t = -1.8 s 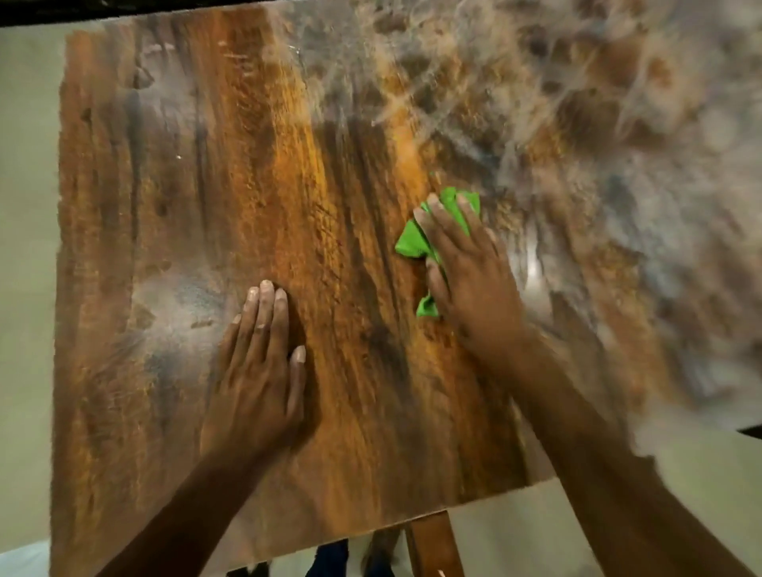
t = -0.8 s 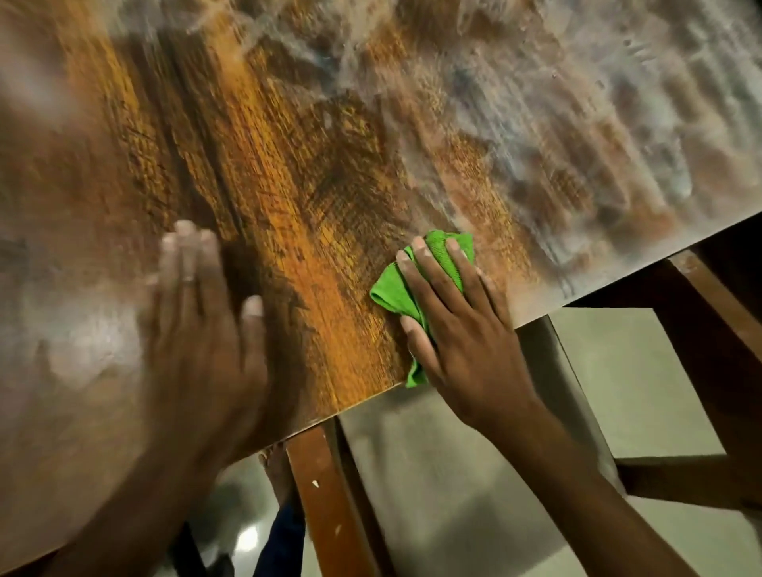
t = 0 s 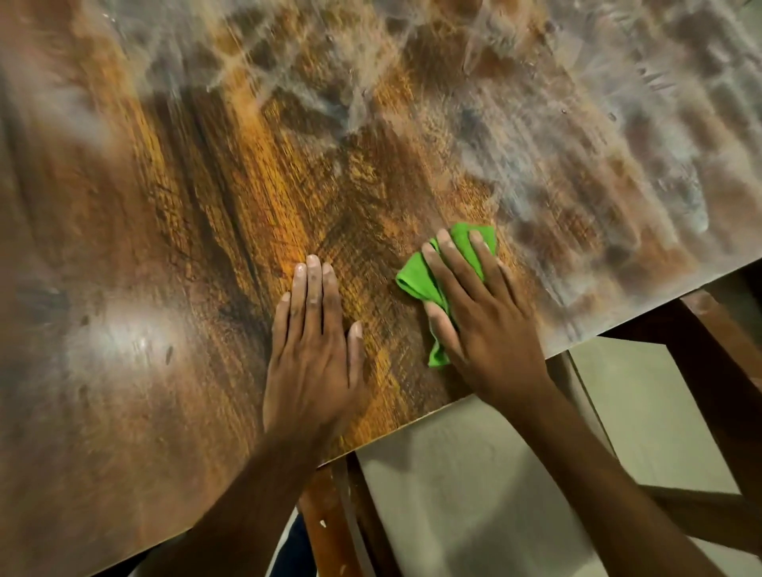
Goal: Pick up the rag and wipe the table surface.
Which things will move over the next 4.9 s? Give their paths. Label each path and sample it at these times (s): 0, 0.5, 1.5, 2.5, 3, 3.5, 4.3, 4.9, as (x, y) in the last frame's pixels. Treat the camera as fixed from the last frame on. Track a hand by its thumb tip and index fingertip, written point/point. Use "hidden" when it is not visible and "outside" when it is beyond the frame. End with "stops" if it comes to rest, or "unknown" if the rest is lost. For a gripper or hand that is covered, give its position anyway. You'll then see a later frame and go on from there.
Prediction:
green cloth rag: (446, 280) (315, 167) (386, 136) (388, 127) (457, 131) (523, 272) (597, 254) (626, 288)
right hand: (432, 305)/(437, 248) (296, 179)/(301, 130) (373, 145)/(381, 101) (370, 136)/(382, 89) (446, 140)/(443, 99) (515, 281)/(530, 230) (574, 291)/(587, 228) unknown

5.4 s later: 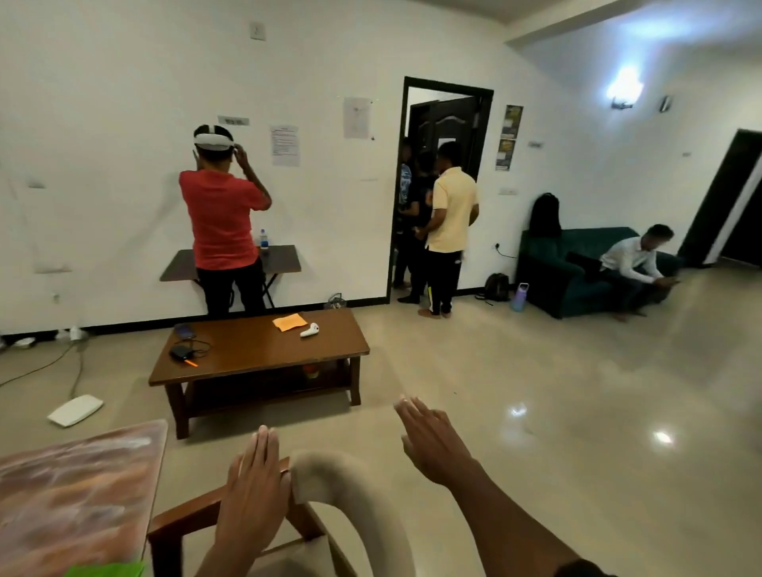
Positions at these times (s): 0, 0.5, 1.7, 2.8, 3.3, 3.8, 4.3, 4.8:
left hand: (288, 479)/(274, 446) (373, 422)/(351, 389) (436, 369)/(420, 345) (389, 387)/(367, 371) (321, 385)/(294, 378) (273, 377)/(246, 378) (228, 395)/(195, 426) (176, 425)/(148, 453)
right hand: (405, 443)/(402, 418) (451, 389)/(443, 361) (493, 355)/(483, 346) (415, 335)/(404, 323) (339, 333)/(324, 323) (283, 338)/(267, 334) (229, 362)/(206, 357) (179, 375)/(152, 377)

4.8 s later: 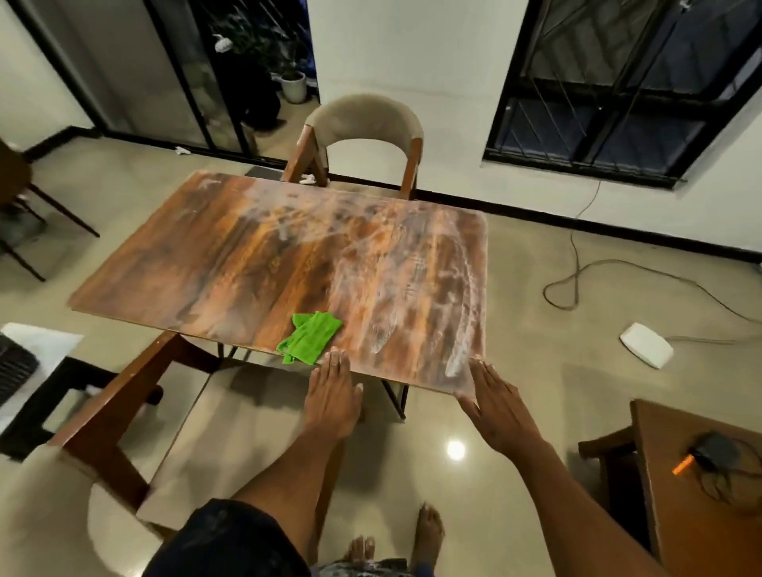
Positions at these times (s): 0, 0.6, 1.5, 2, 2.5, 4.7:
green cloth rag: (310, 337) (310, 337) (295, 330) (329, 335) (332, 282) (359, 287)
left hand: (358, 377)/(341, 350) (309, 341)/(286, 325) (246, 338)/(231, 326) (272, 314)/(260, 301) (308, 297)/(300, 282) (309, 300)/(300, 287)
right hand: (460, 390)/(474, 358) (381, 325)/(386, 310) (278, 340)/(295, 316) (329, 342)/(337, 316) (325, 277)/(339, 262) (351, 292)/(361, 274)

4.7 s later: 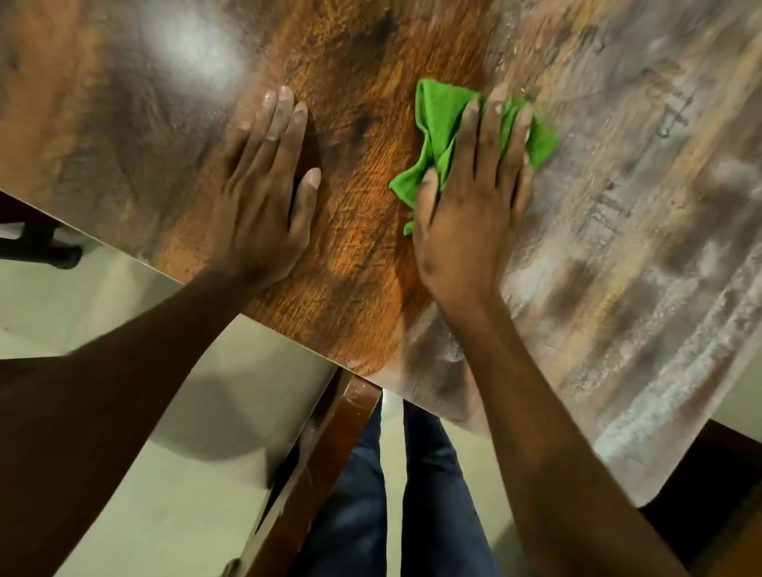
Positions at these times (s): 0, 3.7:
green cloth rag: (467, 145) (588, 213)
left hand: (310, 163)/(289, 101) (459, 218)/(472, 154)
right hand: (440, 165)/(492, 106) (563, 219)/(626, 183)

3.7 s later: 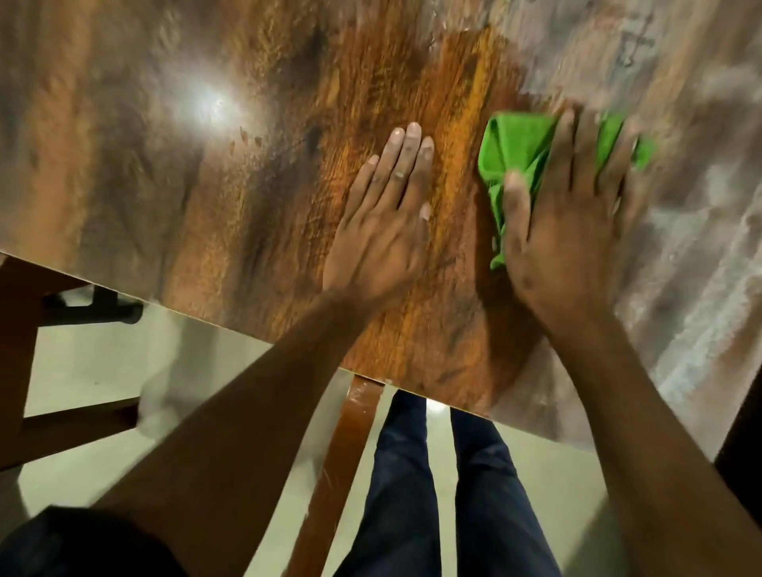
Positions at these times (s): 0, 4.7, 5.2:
green cloth rag: (550, 167) hidden (593, 245)

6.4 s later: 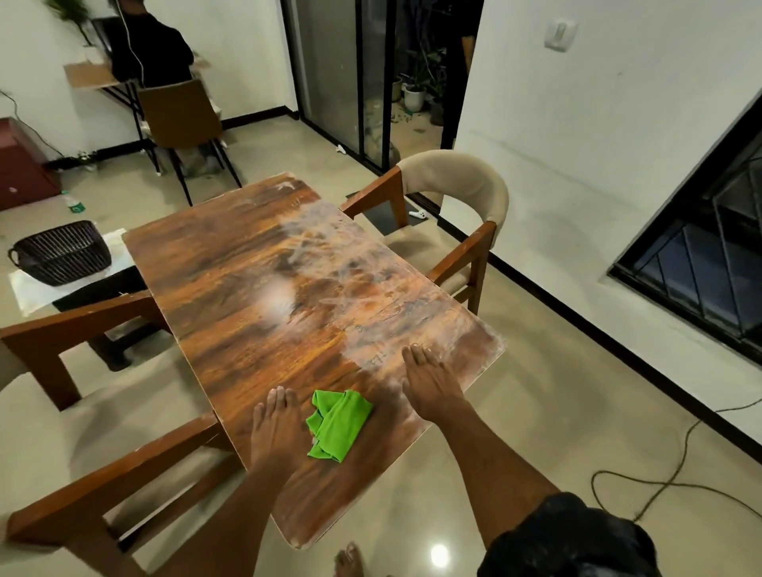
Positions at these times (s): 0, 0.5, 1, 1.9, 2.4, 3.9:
green cloth rag: (338, 424) (338, 424) (331, 428) (326, 458) (344, 418) (352, 348)
left hand: (302, 415)/(290, 381) (281, 430)/(258, 406) (311, 468)/(274, 461) (279, 471)/(255, 461) (283, 469)/(256, 460) (335, 380)/(316, 370)
right hand: (408, 381)/(409, 346) (365, 379)/(360, 352) (334, 433)/(321, 401) (311, 455)/(306, 420) (335, 428)/(329, 400) (352, 352)/(351, 330)

